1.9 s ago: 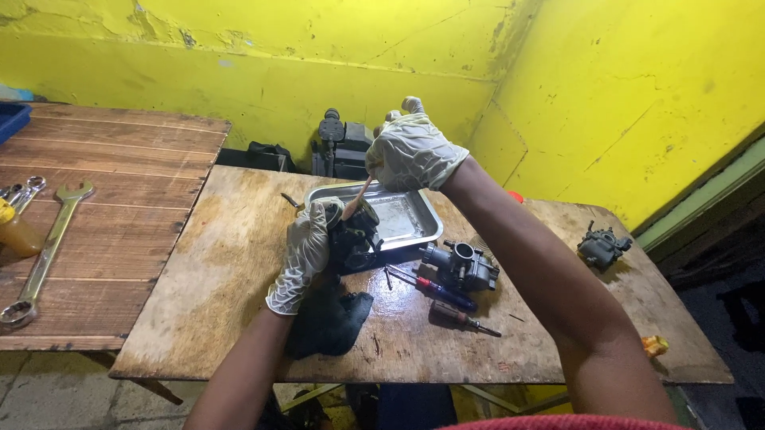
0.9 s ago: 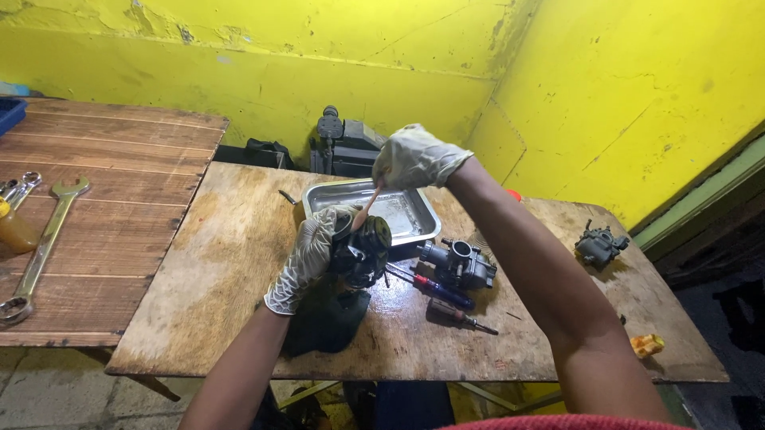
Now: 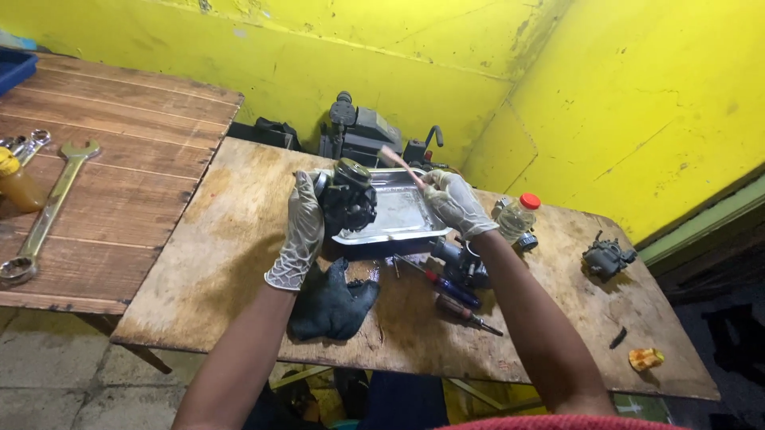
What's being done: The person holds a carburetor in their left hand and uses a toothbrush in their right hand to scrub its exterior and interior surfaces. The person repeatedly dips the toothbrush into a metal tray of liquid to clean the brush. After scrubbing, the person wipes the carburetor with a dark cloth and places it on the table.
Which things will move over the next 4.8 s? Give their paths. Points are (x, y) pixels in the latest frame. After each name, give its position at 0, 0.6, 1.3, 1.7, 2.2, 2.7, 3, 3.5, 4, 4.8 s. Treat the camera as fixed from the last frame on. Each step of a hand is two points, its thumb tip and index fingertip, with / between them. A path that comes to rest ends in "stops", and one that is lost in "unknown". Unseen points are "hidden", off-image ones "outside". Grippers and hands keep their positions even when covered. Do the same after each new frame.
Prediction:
dark metal carburetor: (348, 198) (355, 201) (360, 201) (353, 195) (332, 184) (335, 185) (330, 183) (332, 185) (328, 182) (313, 180)
pink toothbrush: (408, 171) (393, 149) (384, 140) (388, 145) (351, 206) (378, 197) (362, 207) (364, 223) (358, 221) (383, 212)
left hand: (308, 161)/(334, 166) (316, 160)/(348, 161) (347, 171)/(353, 172) (329, 169)/(345, 172) (306, 171)/(321, 170) (300, 169)/(329, 164) (296, 168)/(330, 175) (305, 171)/(321, 171) (303, 166)/(314, 165) (280, 166)/(307, 173)
right hand: (414, 186)/(413, 183) (374, 183)/(374, 186) (371, 175)/(371, 171) (400, 166)/(395, 153) (368, 229)/(370, 224) (405, 208)/(390, 202) (396, 227)/(376, 214) (389, 223)/(386, 217) (373, 224)/(374, 228) (400, 214)/(391, 211)

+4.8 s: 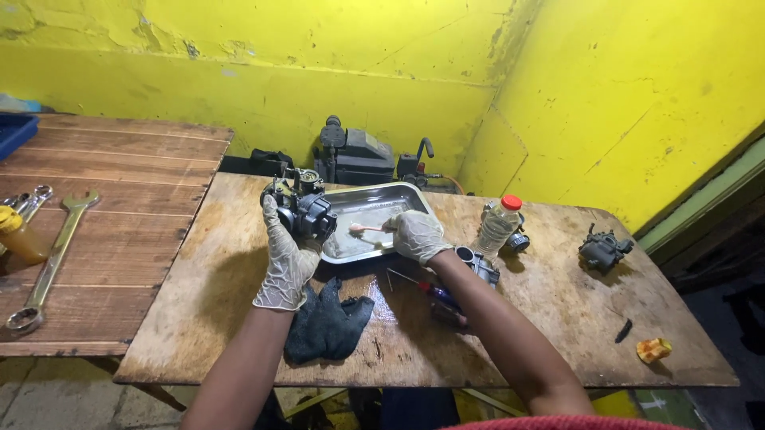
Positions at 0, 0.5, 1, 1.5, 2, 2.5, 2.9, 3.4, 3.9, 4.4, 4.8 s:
dark metal carburetor: (301, 205) (307, 208) (308, 207) (309, 209) (306, 211) (295, 209) (290, 209) stops
pink toothbrush: (377, 229) (363, 215) (368, 209) (371, 215) (373, 230) (350, 224) (367, 217) (375, 216) (340, 226) (337, 225) (330, 244)
left hand: (268, 196)/(295, 200) (273, 199)/(301, 204) (273, 193)/(302, 200) (278, 194)/(304, 202) (271, 196)/(305, 203) (267, 209)/(305, 200) (259, 204)/(299, 189) (265, 206)/(292, 186) (251, 211)/(288, 199) (255, 209)/(287, 201) (281, 190)/(312, 175)
right hand: (393, 230)/(384, 227) (387, 220)/(375, 214) (394, 214)/(381, 210) (396, 219)/(383, 217) (392, 230)/(383, 228) (368, 233)/(362, 229) (387, 224)/(377, 218) (394, 228)/(384, 223) (364, 238)/(350, 234) (360, 237)/(348, 232) (361, 246)/(344, 236)

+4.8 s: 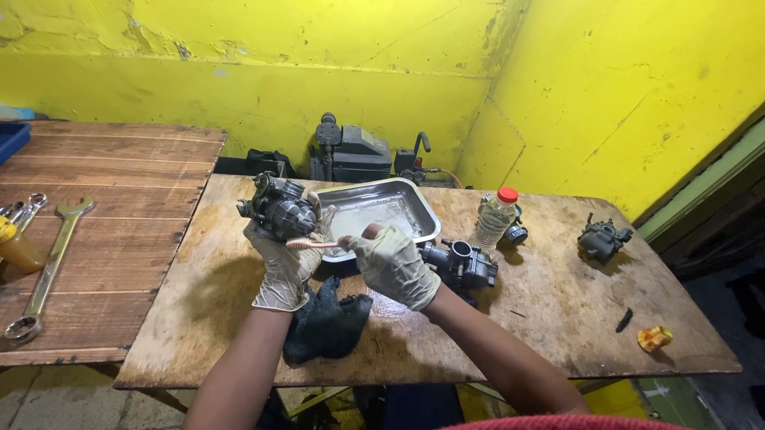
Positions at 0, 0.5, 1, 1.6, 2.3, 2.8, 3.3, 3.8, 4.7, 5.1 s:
pink toothbrush: (325, 245) (328, 243) (354, 225) (375, 225) (324, 232) (343, 225) (343, 204) (344, 214) (375, 194) (346, 214)
left hand: (274, 193)/(304, 176) (253, 210)/(289, 194) (253, 213)/(278, 198) (246, 215)/(272, 196) (257, 211)/(288, 192) (270, 211)/(303, 192) (268, 214)/(305, 195) (264, 216)/(304, 196) (257, 219)/(302, 198) (257, 217)/(303, 196)
right hand: (357, 246)/(339, 237) (364, 234)/(350, 232) (371, 236)/(373, 232) (391, 235)/(397, 232) (340, 228)/(352, 228) (365, 210)/(374, 224) (373, 193)/(370, 200) (373, 216)/(360, 212) (395, 210)/(385, 203) (372, 223)/(359, 216)

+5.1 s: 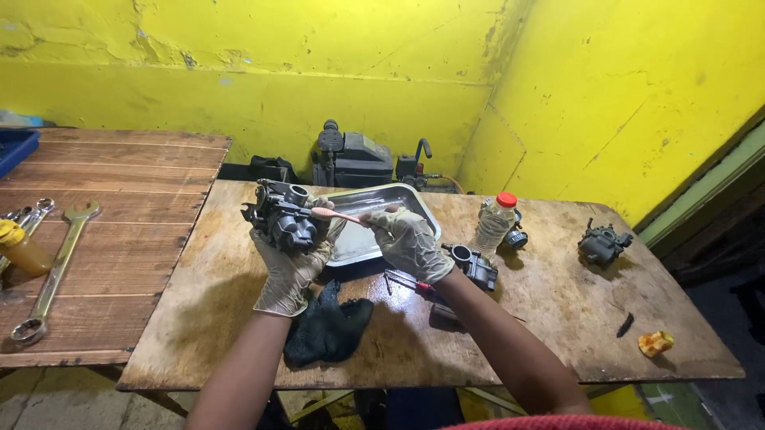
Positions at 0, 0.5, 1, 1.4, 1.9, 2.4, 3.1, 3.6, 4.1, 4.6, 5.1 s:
dark metal carburetor: (282, 216) (286, 217) (289, 217) (292, 220) (283, 219) (284, 220) (292, 220) (297, 222) (287, 218) (290, 221) (301, 227)
pink toothbrush: (347, 217) (339, 216) (392, 211) (382, 213) (352, 223) (370, 247) (334, 209) (335, 222) (376, 228) (375, 191) (349, 200)
left hand: (259, 220)/(304, 199) (278, 220)/(308, 190) (266, 225)/(302, 196) (263, 225)/(301, 199) (250, 221)/(296, 195) (242, 219)/(284, 190) (258, 214)/(303, 185) (260, 219)/(296, 191) (251, 221)/(289, 192) (256, 215)/(300, 192) (265, 215)/(309, 204)
right hand: (373, 226)/(360, 220) (364, 225)/(354, 218) (407, 223)/(401, 216) (402, 224)/(395, 224) (377, 231)/(366, 226) (386, 235)/(385, 233) (354, 232)/(348, 229) (355, 248)/(355, 249) (388, 235)/(388, 233) (398, 207)/(385, 204) (376, 208)/(363, 203)

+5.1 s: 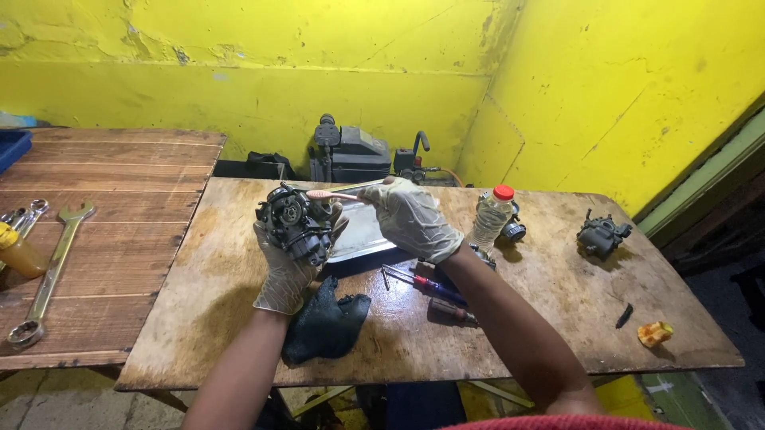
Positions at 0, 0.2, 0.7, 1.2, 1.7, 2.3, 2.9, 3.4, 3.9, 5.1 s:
dark metal carburetor: (295, 225) (300, 228) (304, 231) (305, 232) (308, 235) (308, 235) (308, 236) (310, 237) (298, 228) (290, 236)
pink toothbrush: (344, 196) (349, 185) (355, 192) (355, 199) (355, 204) (361, 202) (361, 203) (363, 204) (345, 234) (341, 225)
left hand: (259, 213)/(304, 201) (263, 210)/(306, 203) (270, 211)/(318, 192) (277, 215)/(327, 199) (275, 218)/(334, 204) (277, 220)/(332, 203) (278, 221)/(329, 206) (279, 219)/(337, 206) (257, 223)/(321, 204) (256, 220)/(316, 198)
right hand: (372, 203)/(359, 199) (374, 187)/(361, 183) (377, 188)/(363, 186) (377, 196)/(364, 195) (378, 199)/(362, 197) (379, 199)/(376, 198) (388, 201)/(376, 204) (368, 203)/(380, 197) (392, 234)/(369, 224) (362, 242)/(352, 229)

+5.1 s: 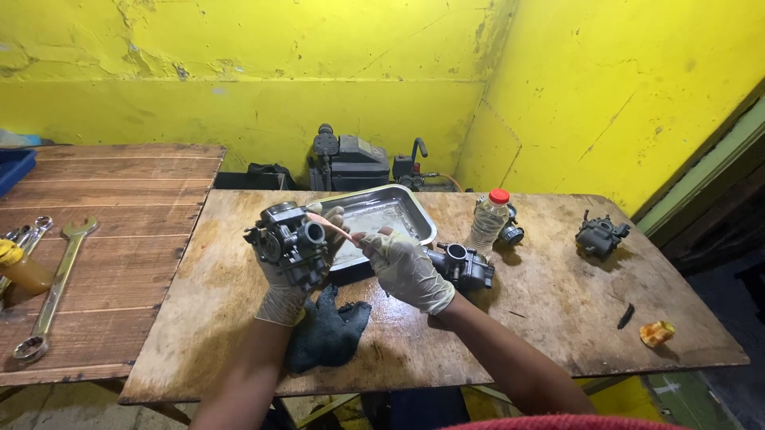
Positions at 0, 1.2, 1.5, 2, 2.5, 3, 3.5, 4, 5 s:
dark metal carburetor: (289, 244) (299, 249) (299, 249) (306, 253) (307, 251) (304, 250) (313, 253) (316, 255) (327, 241)
pink toothbrush: (339, 232) (349, 220) (344, 223) (352, 218) (358, 214) (362, 216) (349, 218) (348, 226) (385, 213)
left hand: (255, 229)/(314, 206) (260, 237)/(323, 211) (265, 231)/(330, 211) (267, 240)/(339, 216) (266, 232)/(338, 209) (270, 219)/(331, 211) (276, 220)/(328, 210) (284, 220)/(331, 210) (300, 222)/(325, 211)
right hand: (360, 248)/(350, 235) (375, 217)/(361, 211) (363, 217)/(357, 213) (384, 214)/(364, 207) (380, 216)/(368, 208) (380, 224)/(371, 215) (377, 221)/(362, 213) (376, 226)/(365, 218) (416, 214)/(402, 208)

